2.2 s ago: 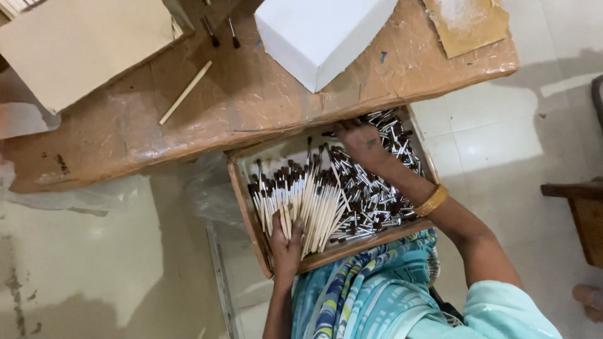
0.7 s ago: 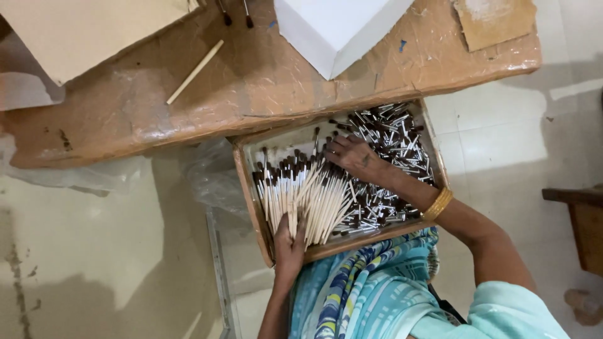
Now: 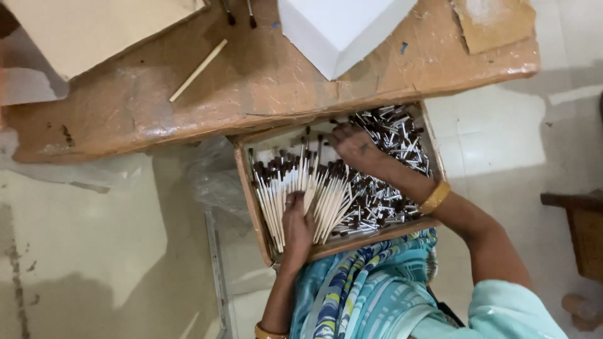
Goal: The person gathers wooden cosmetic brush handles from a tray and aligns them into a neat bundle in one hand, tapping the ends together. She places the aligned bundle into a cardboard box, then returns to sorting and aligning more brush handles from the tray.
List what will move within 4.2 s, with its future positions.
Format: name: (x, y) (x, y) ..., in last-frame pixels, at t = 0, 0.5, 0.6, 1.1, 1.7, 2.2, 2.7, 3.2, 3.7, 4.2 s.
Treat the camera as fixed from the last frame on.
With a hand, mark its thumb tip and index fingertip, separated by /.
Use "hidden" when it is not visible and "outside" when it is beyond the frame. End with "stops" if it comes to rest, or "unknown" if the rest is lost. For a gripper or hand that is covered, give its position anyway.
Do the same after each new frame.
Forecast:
left hand: (308, 208)/(307, 192) (323, 200)/(328, 192) (326, 200)/(331, 193) (308, 219)/(310, 207) (318, 202)/(323, 194) (326, 204)/(328, 198) (308, 218)/(307, 205) (317, 206)/(322, 196) (330, 204)/(331, 197) (332, 203)/(335, 196)
right hand: (343, 144)/(336, 138) (344, 162)/(340, 164) (344, 168)/(342, 169) (353, 139)/(348, 136) (339, 165)/(336, 165) (339, 177)/(338, 178) (360, 139)/(354, 136) (345, 148)/(344, 152) (341, 175)/(341, 175) (338, 183)/(334, 187)

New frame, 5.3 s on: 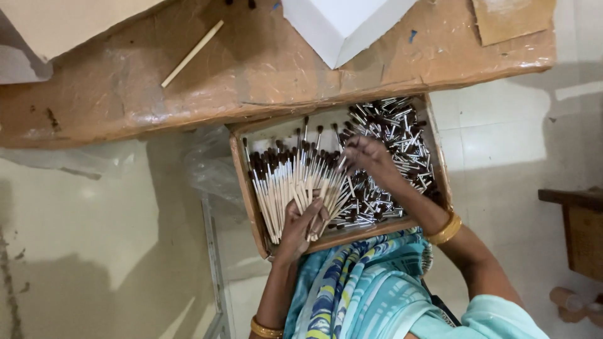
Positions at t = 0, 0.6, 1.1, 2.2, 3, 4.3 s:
left hand: (317, 202)/(321, 198) (317, 212)/(315, 198) (299, 215)/(302, 207) (327, 195)/(331, 189) (311, 202)/(317, 200) (305, 205)/(308, 192)
right hand: (348, 150)/(345, 152) (338, 170)/(336, 171) (350, 139)/(352, 143) (351, 159)/(344, 155) (348, 155)/(342, 153) (334, 151)/(331, 152)

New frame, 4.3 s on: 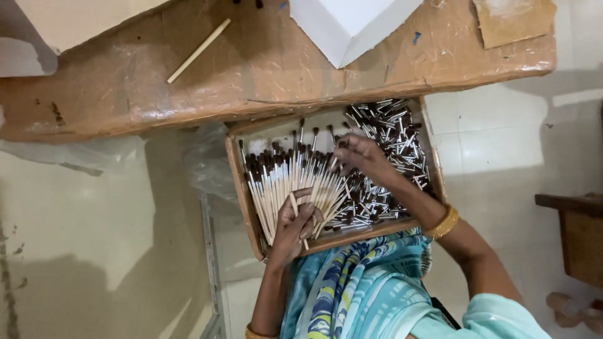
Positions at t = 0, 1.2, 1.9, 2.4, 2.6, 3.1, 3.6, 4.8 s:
large bundle of wooden-handled brushes: (292, 186) (292, 186) (292, 186) (298, 180) (299, 179) (300, 187) (310, 189) (322, 192)
left hand: (308, 204)/(311, 191) (303, 209)/(301, 198) (320, 200)/(326, 194) (292, 205)/(269, 186) (305, 189)/(260, 172) (309, 192)/(290, 171) (314, 208)/(299, 184) (327, 217)/(299, 183)
right hand: (338, 151)/(335, 152) (361, 133)/(360, 124) (335, 167)/(334, 170) (340, 192)/(338, 180) (332, 173)/(337, 164) (300, 185)/(323, 165) (317, 202)/(318, 187) (317, 207)/(339, 179)

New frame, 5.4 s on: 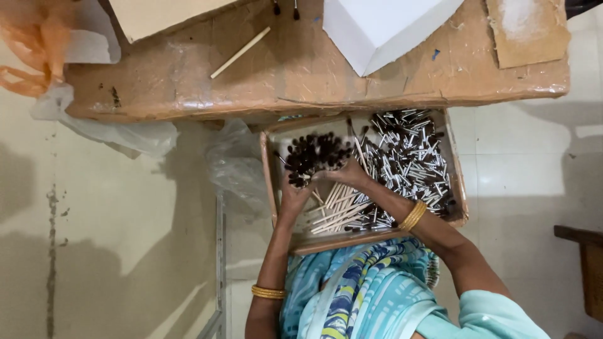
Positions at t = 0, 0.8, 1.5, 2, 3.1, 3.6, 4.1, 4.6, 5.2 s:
large bundle of wooden-handled brushes: (316, 164) (319, 161) (348, 71) outside hidden hidden hidden hidden hidden
small bundle of wooden-handled brushes: (339, 209) (339, 209) (339, 209) (339, 209) (339, 209) (339, 209) (356, 143) (343, 146) (344, 147)
left hand: (319, 176)/(312, 163) (317, 173)/(314, 160) (325, 127)/(309, 96) outside (235, 16)/(221, 2) (324, 176)/(304, 156) (348, 208)/(322, 157) (340, 196)/(311, 157) (320, 180)/(315, 163)
right hand: (319, 174)/(327, 149) (318, 176)/(321, 151) (332, 116)/(330, 92) outside outside (358, 149)/(359, 133) (358, 136)/(341, 130) (333, 162)/(327, 155) (369, 134)/(366, 129)

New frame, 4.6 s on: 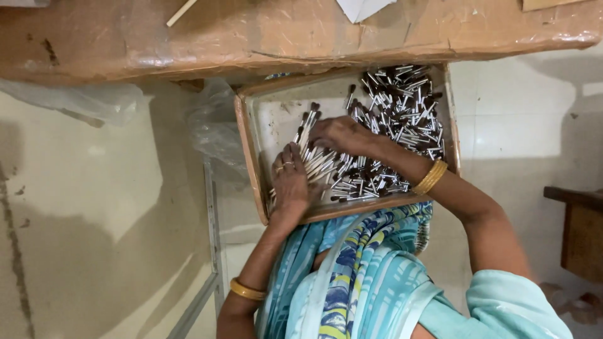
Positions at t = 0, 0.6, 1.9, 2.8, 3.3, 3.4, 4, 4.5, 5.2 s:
small bundle of wooden-handled brushes: (309, 153) (315, 147) (343, 199) hidden hidden hidden outside hidden hidden
left hand: (324, 183)/(291, 142) (302, 165)/(297, 147) (359, 201)/(354, 182) (331, 144)/(326, 112) outside outside outside outside outside
right hand: (316, 147)/(309, 138) (354, 116)/(351, 111) (341, 175)/(334, 166) (297, 144)/(299, 121) unknown

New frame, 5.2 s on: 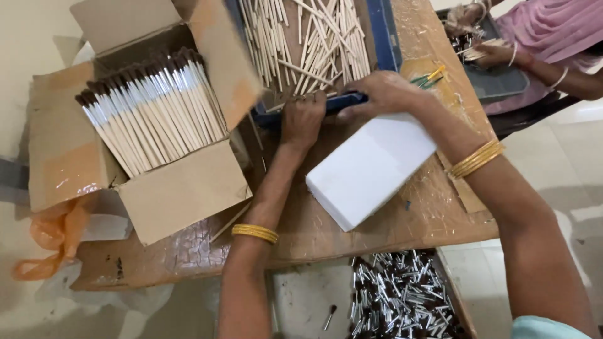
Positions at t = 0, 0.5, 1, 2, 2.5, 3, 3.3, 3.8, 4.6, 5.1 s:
bundle of bare wooden handles: (316, 42) (308, 52) (318, 61) (321, 37) (332, 92) (350, 181) (367, 269) (311, 281) (280, 280) (279, 293)
blue plastic crate: (316, 47) (319, 55) (315, 56) (317, 59) (313, 71) (318, 107) hidden hidden hidden hidden
left hand: (314, 104)/(317, 99) (320, 108)/(320, 101) (317, 102)/(318, 102) (311, 106)/(312, 92) (342, 103)/(322, 72) (379, 205)/(320, 139) outside/(362, 323) (280, 301)/(295, 292) (308, 292)/(287, 272) (306, 290)/(279, 270)
right hand: (348, 112)/(344, 95) (321, 77)/(266, 77) (315, 75)/(296, 68) (313, 37)/(323, 37) unknown

